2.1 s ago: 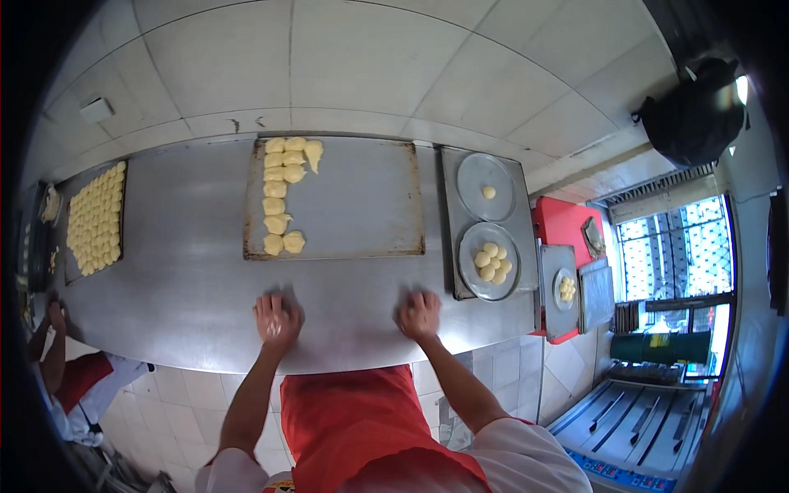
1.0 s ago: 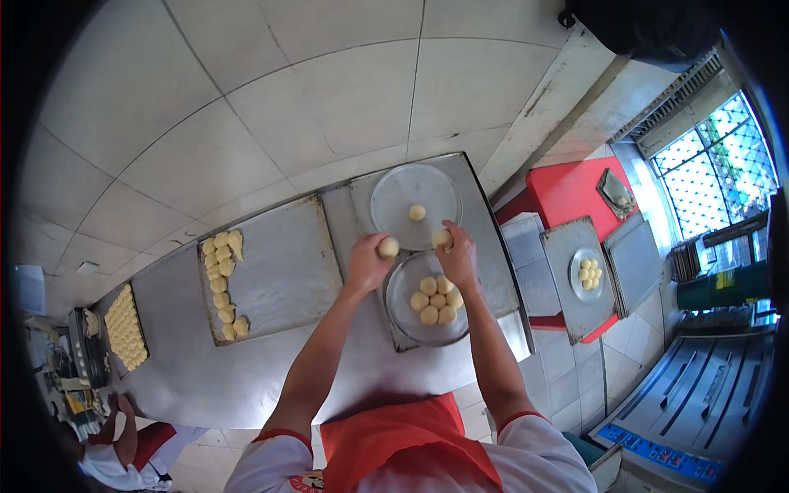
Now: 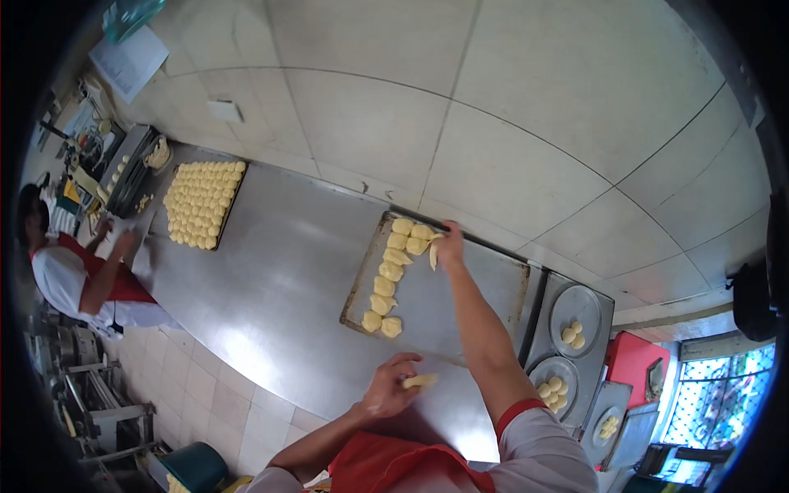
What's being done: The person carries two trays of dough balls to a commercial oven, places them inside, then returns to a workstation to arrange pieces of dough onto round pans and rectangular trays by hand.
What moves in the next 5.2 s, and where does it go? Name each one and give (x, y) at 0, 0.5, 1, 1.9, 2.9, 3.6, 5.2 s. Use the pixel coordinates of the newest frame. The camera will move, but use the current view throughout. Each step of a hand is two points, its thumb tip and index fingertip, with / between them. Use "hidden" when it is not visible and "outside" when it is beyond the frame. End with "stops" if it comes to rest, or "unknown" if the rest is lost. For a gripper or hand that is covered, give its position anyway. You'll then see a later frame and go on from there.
dough ball: (419, 381) hidden hidden (370, 373) (557, 324) hidden hidden
dough ball: (436, 246) (427, 407) (424, 409) (419, 415) (574, 328) hidden hidden
dough ball: (381, 303) (381, 303) (381, 303) (381, 303) (381, 303) (341, 338) hidden
left hand: (417, 383)/(408, 377) (358, 367)/(340, 353) (344, 368)/(334, 361) (377, 379)/(375, 373) (549, 334)/(554, 311) (331, 327)/(329, 306) (360, 392)/(360, 380)
right hand: (438, 238)/(445, 225) (434, 404)/(451, 397) (452, 400)/(458, 395) (416, 413)/(417, 409) (564, 342)/(579, 321) (381, 297)/(379, 283) (426, 421)/(432, 419)

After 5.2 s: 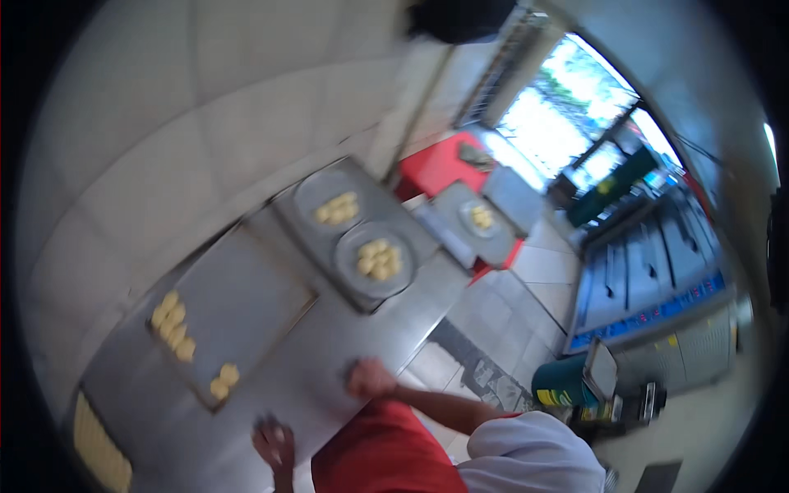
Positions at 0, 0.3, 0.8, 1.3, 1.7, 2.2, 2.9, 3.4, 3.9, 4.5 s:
rectangular metal baking tray: (351, 232) (351, 232) (351, 232) (351, 232) (351, 232) (351, 239) (352, 237) (426, 254) (491, 274) (526, 242)
round metal pan with dough balls: (375, 259) (375, 259) (375, 259) (375, 259) (375, 259) (375, 259) (373, 272) (439, 294) (486, 302) (525, 261)
round metal pan with dough balls: (330, 203) (330, 203) (330, 203) (330, 203) (330, 203) (330, 203) (334, 204) (419, 214) (504, 242) (537, 217)
dough ball: hidden hidden hidden (304, 200) (318, 201) (320, 192) hidden hidden hidden hidden
dough ball: hidden hidden hidden (342, 182) (329, 204) (331, 198) hidden hidden hidden hidden
left hand: (286, 423)/(274, 415) (289, 389)/(283, 387) (280, 401)/(272, 396) (307, 211)/(300, 197) (335, 224)/(312, 201) (331, 265)/(307, 260) (345, 285)/(321, 295) (409, 306)/(393, 307) (458, 292)/(440, 296) (510, 254)/(497, 252)
right hand: (344, 382)/(344, 376) (305, 374)/(305, 370) (315, 371)/(312, 367) (342, 183)/(336, 173) (349, 212)/(333, 187) (393, 212)/(397, 201) (396, 221)/(404, 221) (472, 252)/(472, 260) (526, 296)/(523, 303) (551, 267)/(548, 272)

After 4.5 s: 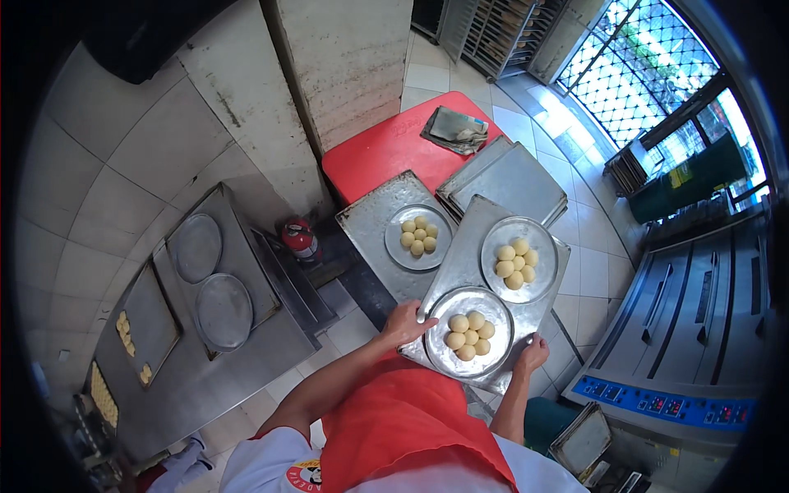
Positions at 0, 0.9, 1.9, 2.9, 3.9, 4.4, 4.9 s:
rectangular metal baking tray: (491, 296) (495, 249) (504, 213) stops
round metal pan with dough balls: (467, 333) (485, 275) (502, 241) stops
round metal pan with dough balls: (519, 259) (508, 219) (508, 185) stops
left hand: (435, 321)/(419, 312) (459, 267)/(442, 258) (357, 400)/(352, 385) (185, 436)/(186, 431) (166, 402)/(163, 400) (176, 407)/(174, 405) (173, 407)/(171, 406)
right hand: (536, 335)/(530, 340) (532, 275)/(528, 278) (380, 313)/(377, 299) (150, 373)/(147, 364) (195, 366)/(197, 363) (197, 367)/(197, 361) (197, 388)/(194, 383)

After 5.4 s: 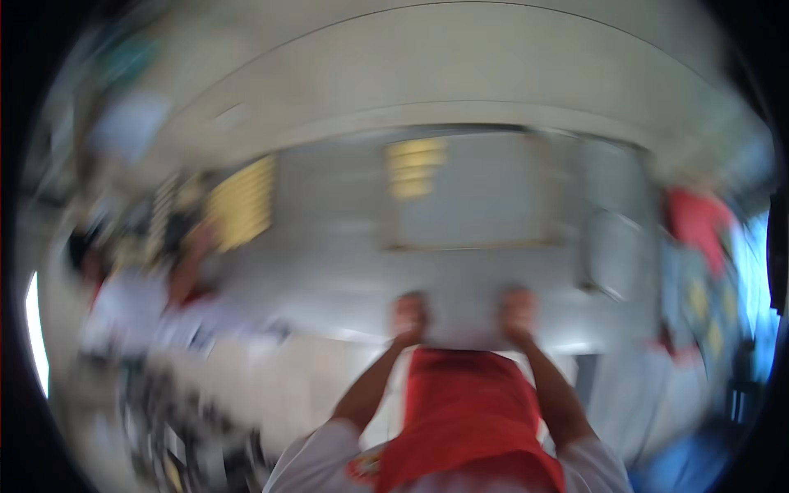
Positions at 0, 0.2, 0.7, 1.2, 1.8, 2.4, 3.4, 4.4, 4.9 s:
dough ball: hidden hidden hidden hidden hidden hidden (595, 220) (607, 179) (607, 179)
dough ball: (413, 191) (413, 191) (413, 191) (413, 191) (413, 191) (413, 191) (413, 191) (407, 186) (457, 298)
left hand: (412, 308)/(409, 305) (427, 306)/(424, 304) (435, 304)/(431, 300) (418, 304)/(409, 294) (426, 292)/(417, 286) (430, 281)/(426, 276) (585, 234)/(585, 219) (417, 187)/(396, 183) (463, 301)/(454, 273)
right hand: (504, 307)/(508, 298) (513, 308)/(515, 300) (520, 303)/(522, 298) (531, 293)/(532, 288) (528, 276)/(532, 271) (506, 281)/(511, 276) (618, 301)/(623, 293) (495, 281)/(488, 286) (468, 295)/(466, 292)

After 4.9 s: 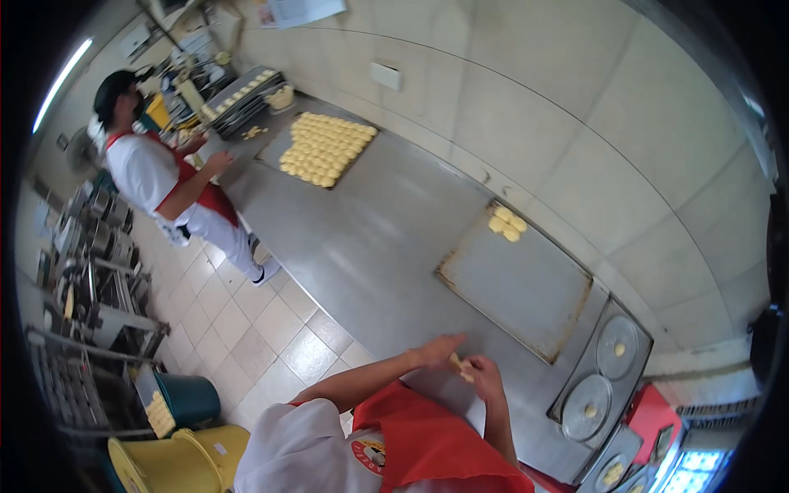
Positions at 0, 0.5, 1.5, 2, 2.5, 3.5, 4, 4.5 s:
dough ball: (457, 361) hidden hidden (401, 342) (401, 342) (397, 332) hidden hidden
dough ball: (467, 372) hidden hidden hidden hidden (502, 375) stops
left hand: (458, 366)/(467, 340) (423, 325)/(412, 315) (443, 330)/(446, 339) (447, 354)/(452, 358) (480, 373)/(471, 384) (398, 339)/(396, 321) (420, 361)/(436, 337) (417, 360)/(416, 357)
right hand: (465, 364)/(463, 360) (499, 390)/(504, 389) (433, 348)/(438, 332) (424, 360)/(433, 353) (474, 371)/(481, 371) (473, 362)/(484, 356) (434, 329)/(436, 327) (428, 349)/(428, 347)

